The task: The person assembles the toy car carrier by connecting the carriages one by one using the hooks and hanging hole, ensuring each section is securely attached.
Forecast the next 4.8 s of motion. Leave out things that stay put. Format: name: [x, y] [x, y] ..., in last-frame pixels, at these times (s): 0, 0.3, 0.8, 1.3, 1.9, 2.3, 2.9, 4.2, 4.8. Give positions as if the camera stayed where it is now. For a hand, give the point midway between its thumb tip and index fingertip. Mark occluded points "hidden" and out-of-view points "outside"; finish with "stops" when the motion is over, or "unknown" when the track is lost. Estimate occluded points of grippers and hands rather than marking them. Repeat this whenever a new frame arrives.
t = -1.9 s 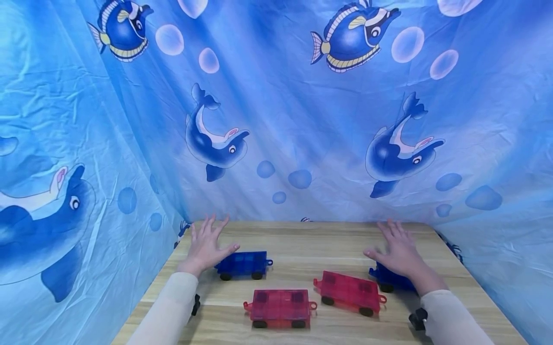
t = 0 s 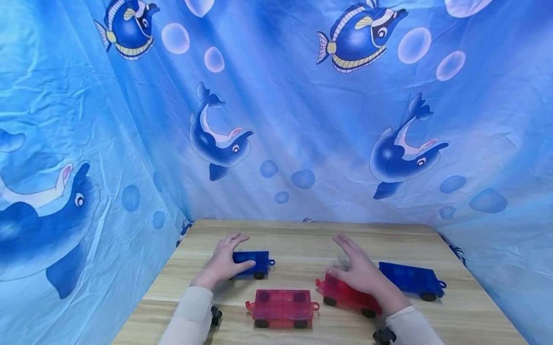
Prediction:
red toy carriage: [283, 307] [283, 307] [283, 307] [283, 307] [283, 307] [283, 303] [287, 286] hidden [294, 270]
left hand: [246, 251] [250, 251] [254, 253] [254, 262] [250, 265] [247, 264] [239, 260] [247, 263] [247, 263]
right hand: [326, 254] [316, 259] [299, 272] [286, 296] [285, 312] [285, 308] [290, 288] unknown

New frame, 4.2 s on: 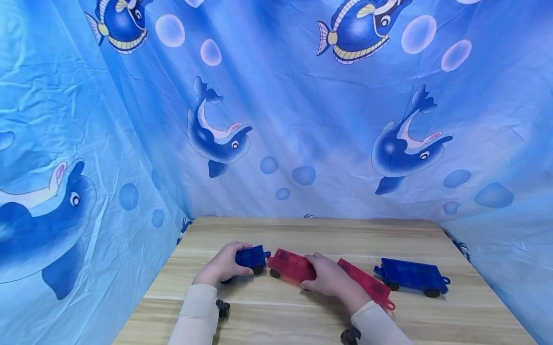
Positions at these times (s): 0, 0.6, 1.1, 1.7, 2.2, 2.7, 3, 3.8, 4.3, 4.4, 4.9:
blue toy carriage: [240, 261] [240, 260] [239, 263] [232, 269] [221, 271] [213, 274] stops
red toy carriage: hidden [295, 268] [295, 269] [289, 270] [279, 270] [270, 271] stops
left hand: [247, 261] [247, 261] [245, 265] [237, 271] [226, 273] [217, 275] [216, 275] [219, 274] [230, 264] [233, 262] [247, 256]

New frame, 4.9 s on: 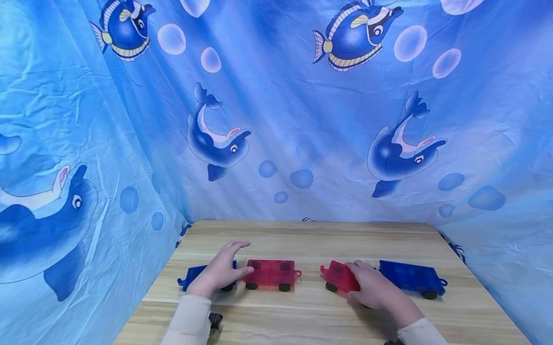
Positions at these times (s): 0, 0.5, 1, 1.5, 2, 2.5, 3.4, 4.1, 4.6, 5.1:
red toy carriage: [350, 283] [343, 276] [340, 274] [339, 273] [339, 274] [339, 274] [330, 276] [325, 279] stops
left hand: [246, 258] [264, 255] [280, 261] [285, 273] [285, 277] [280, 273] [277, 268] [282, 269] stops
right hand: [342, 284] [336, 278] [332, 274] [330, 274] [331, 274] [330, 275] [320, 277] [314, 280] stops

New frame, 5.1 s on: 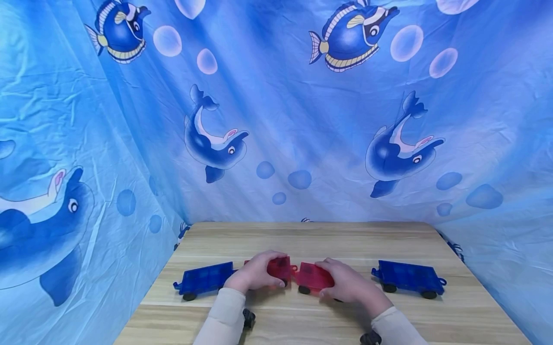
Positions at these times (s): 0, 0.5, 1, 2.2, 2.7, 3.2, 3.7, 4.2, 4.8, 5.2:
blue toy carriage: [206, 279] [206, 279] [206, 279] [201, 280] [197, 281] [194, 281] stops
red toy carriage: [267, 271] [266, 272] [266, 274] [263, 274] [259, 274] [256, 273] [254, 273] stops
red toy carriage: [323, 280] [324, 280] [325, 280] [321, 279] [317, 279] [314, 279] [312, 278] stops
left hand: [282, 272] [281, 274] [281, 277] [276, 280] [272, 279] [269, 278] [266, 277] [264, 277] [264, 273] [267, 268]
right hand: [312, 282] [313, 283] [313, 283] [311, 282] [314, 278] [340, 274] [365, 270] [386, 268] [391, 277] [386, 279]

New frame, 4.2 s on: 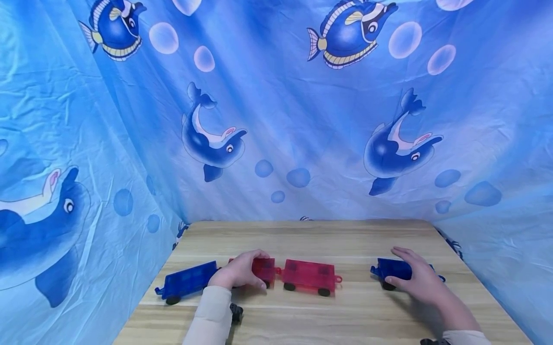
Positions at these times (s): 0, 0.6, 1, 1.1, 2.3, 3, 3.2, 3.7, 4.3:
blue toy carriage: [408, 275] [405, 274] [400, 277] [399, 277] [385, 280] [379, 281] [378, 281] [377, 282] [373, 283]
left hand: [263, 276] [263, 273] [266, 268] [268, 268] [314, 273] [315, 280] stops
right hand: [385, 266] [390, 276] [385, 278] [384, 278] [369, 282] [364, 283] [363, 283] [361, 284] [356, 285]

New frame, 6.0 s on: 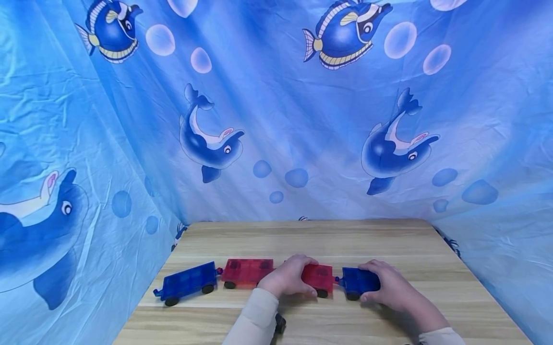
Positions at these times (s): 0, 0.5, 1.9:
blue toy carriage: [187, 283] [187, 283] [202, 279]
red toy carriage: [248, 272] [248, 272] [263, 274]
red toy carriage: [307, 278] [308, 277] [323, 278]
blue toy carriage: [371, 283] [371, 282] [385, 281]
left hand: [314, 282] [315, 281] [258, 275]
right hand: [355, 285] [355, 283] [371, 284]

